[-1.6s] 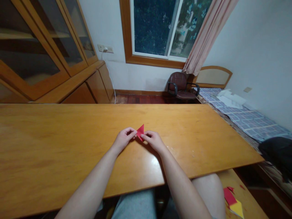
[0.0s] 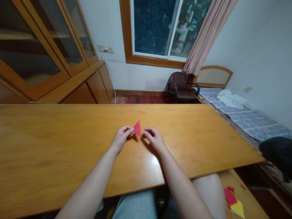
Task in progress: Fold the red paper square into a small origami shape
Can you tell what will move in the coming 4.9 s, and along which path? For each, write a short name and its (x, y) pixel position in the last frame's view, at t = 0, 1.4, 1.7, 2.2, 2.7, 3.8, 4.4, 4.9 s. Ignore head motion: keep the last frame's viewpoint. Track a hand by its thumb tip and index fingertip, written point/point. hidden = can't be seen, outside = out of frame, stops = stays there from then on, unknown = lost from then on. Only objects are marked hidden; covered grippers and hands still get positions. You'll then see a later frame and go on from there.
red folded origami paper: (138, 129) (144, 136) (143, 138) (142, 136) (141, 136) (143, 136) stops
left hand: (134, 129)/(133, 131) (140, 137)/(140, 138) (140, 138)/(139, 140) (140, 136)/(138, 136) (138, 134)/(138, 130) (139, 136)/(141, 133) stops

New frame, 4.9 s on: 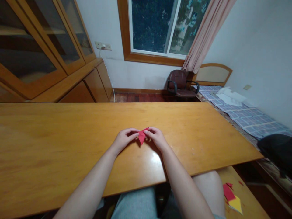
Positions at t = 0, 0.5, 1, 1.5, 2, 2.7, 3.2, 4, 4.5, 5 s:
red folded origami paper: (142, 136) (141, 135) (141, 135) (141, 135) (141, 135) (141, 135) (142, 135) (139, 140) (135, 134) (137, 136)
left hand: (140, 135)/(140, 133) (138, 133)/(139, 130) (138, 133)/(139, 131) (137, 133)/(140, 131) (137, 133)/(139, 130) (139, 133)/(139, 135) (141, 137)/(140, 139) (138, 134)/(137, 137) (131, 128)/(130, 131) (136, 131)/(135, 133)

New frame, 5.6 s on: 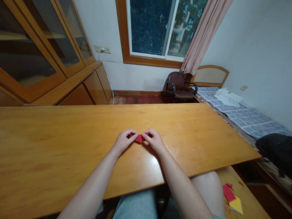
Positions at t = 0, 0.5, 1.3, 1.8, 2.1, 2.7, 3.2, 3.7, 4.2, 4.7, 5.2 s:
red folded origami paper: (139, 139) (140, 139) (140, 137) (140, 139) (139, 139) (138, 138) (138, 139) (141, 137) (142, 133) (139, 137) (139, 139)
left hand: (137, 135)/(137, 137) (137, 136)/(137, 139) (139, 135)/(139, 134) (140, 136)/(139, 140) (138, 136)/(138, 139) (137, 135)/(136, 137) (139, 136)/(138, 139) (136, 134)/(136, 136) (133, 131)/(132, 131) (137, 135)/(137, 137) (139, 136)/(138, 139)
right hand: (143, 135)/(143, 136) (144, 135)/(143, 137) (144, 134)/(143, 136) (142, 137)/(141, 139) (144, 136)/(143, 138) (144, 134)/(143, 132) (141, 137)/(140, 139) (145, 133)/(144, 135) (148, 130)/(147, 132) (143, 134)/(142, 136) (142, 136)/(141, 138)

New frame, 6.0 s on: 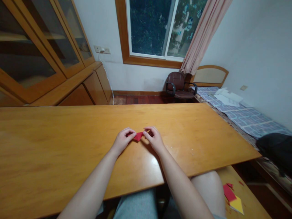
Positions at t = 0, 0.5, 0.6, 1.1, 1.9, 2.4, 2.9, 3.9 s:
red folded origami paper: (138, 136) (141, 135) (141, 135) (142, 131) (138, 129) (139, 130) (139, 130) (142, 130)
left hand: (136, 134)/(136, 136) (136, 134)/(135, 135) (135, 133)/(134, 135) (134, 131)/(134, 130) (135, 133)/(134, 135) stops
right hand: (144, 133)/(144, 130) (145, 132)/(145, 135) (146, 132)/(146, 134) (148, 130)/(147, 132) (148, 130)/(146, 132) (146, 131)/(145, 130) (141, 136)/(141, 128) (146, 132)/(144, 136)

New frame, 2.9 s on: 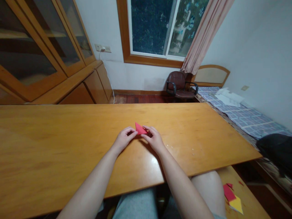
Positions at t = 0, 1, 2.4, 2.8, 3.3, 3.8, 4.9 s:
right hand: (142, 135)/(142, 127) (146, 131)/(145, 136) (149, 134)/(143, 131) (146, 134)/(143, 132) (144, 133)/(145, 134) (142, 137)/(144, 132) (142, 135)/(142, 134)

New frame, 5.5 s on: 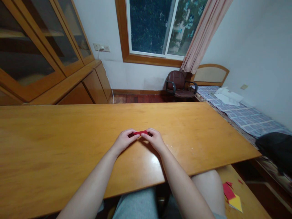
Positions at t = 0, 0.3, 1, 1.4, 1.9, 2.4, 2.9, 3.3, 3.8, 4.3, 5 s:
red folded origami paper: (141, 132) (140, 132) (141, 134) (141, 132) (142, 136) (146, 133) (147, 130) (144, 133) (144, 133) (142, 133) (138, 134)
left hand: (140, 136)/(138, 137) (139, 136)/(138, 137) (135, 131)/(135, 133) (141, 137)/(141, 138) (140, 135)/(140, 138) (141, 136)/(140, 139) (140, 136)/(139, 135) (141, 139)/(143, 131) (141, 138)/(143, 132) (138, 134)/(140, 134) (136, 132)/(134, 124)
right hand: (142, 134)/(142, 136) (141, 135)/(142, 137) (141, 136)/(142, 138) (142, 134)/(142, 136) (142, 135)/(143, 138) (146, 132)/(146, 135) (148, 129)/(148, 132) (147, 129)/(147, 137) (147, 129)/(148, 137) (145, 129)/(146, 138) (143, 135)/(142, 137)

